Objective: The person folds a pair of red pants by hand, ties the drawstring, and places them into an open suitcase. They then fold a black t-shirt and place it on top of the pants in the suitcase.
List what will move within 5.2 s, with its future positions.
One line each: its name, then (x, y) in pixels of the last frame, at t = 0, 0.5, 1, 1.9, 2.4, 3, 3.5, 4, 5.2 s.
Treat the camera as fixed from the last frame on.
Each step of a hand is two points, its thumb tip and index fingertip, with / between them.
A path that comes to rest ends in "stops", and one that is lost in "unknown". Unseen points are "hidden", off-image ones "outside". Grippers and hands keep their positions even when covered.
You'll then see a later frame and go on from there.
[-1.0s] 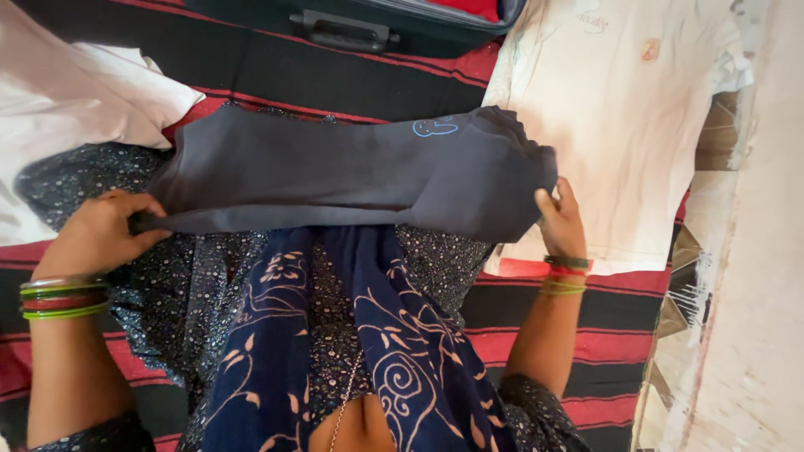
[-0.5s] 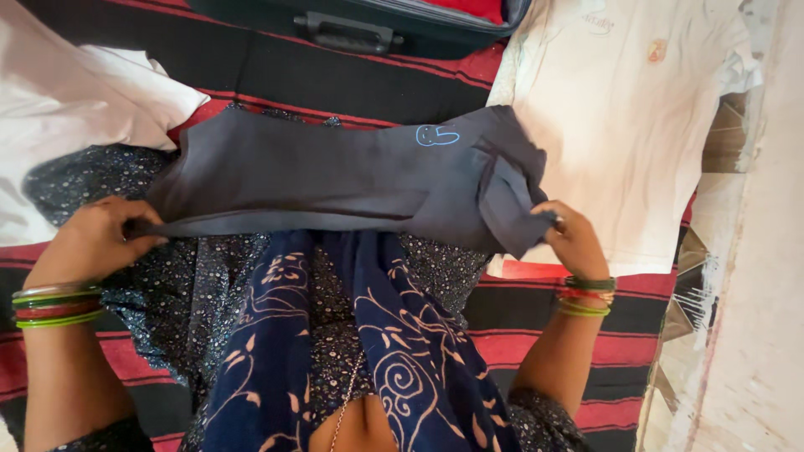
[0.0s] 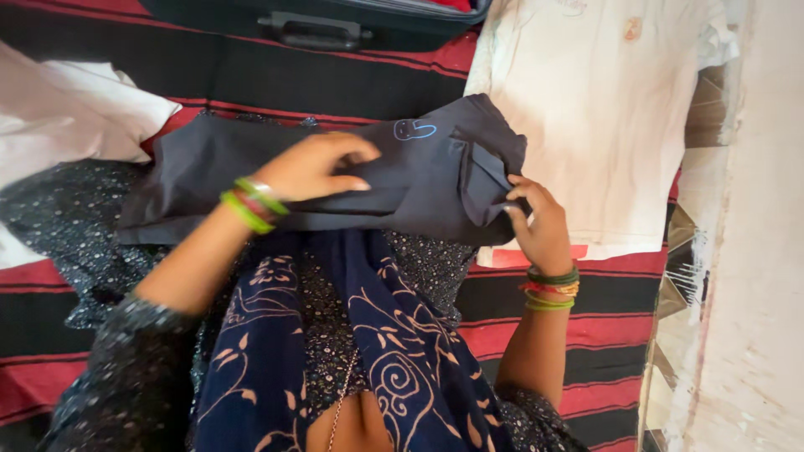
black t-shirt: (333, 195) (331, 173) (322, 168) (328, 172) (335, 171) (343, 172) (330, 171) (335, 173) (348, 172)
left hand: (363, 189)/(371, 157) (439, 215)/(450, 202) (405, 165)/(409, 158) (402, 201)/(393, 142) (393, 252)/(414, 221) (206, 181)/(183, 151) (182, 177)/(158, 152) (176, 175)/(160, 154) (266, 197)/(241, 139)
right hand: (509, 207)/(511, 194) (510, 244)/(510, 234) (528, 154)/(533, 139) (513, 136)/(522, 126) (510, 218)/(524, 198) (526, 177)/(538, 151) (404, 186)/(407, 160) (253, 232)/(228, 215) (259, 194)/(242, 175)

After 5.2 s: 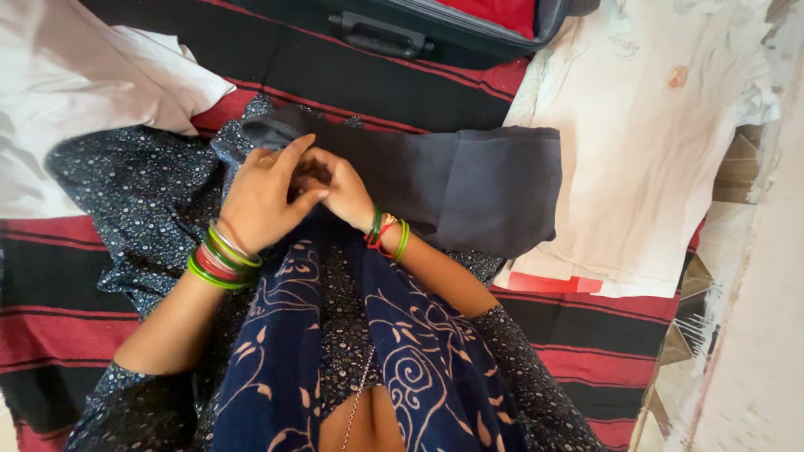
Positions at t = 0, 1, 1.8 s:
black t-shirt: (400, 180) (425, 178) (447, 182)
left hand: (320, 194)/(307, 134) (300, 207)/(286, 171) (336, 211)/(352, 184)
right hand: (306, 187)/(293, 167) (353, 171)/(352, 116) (414, 193)/(409, 163)

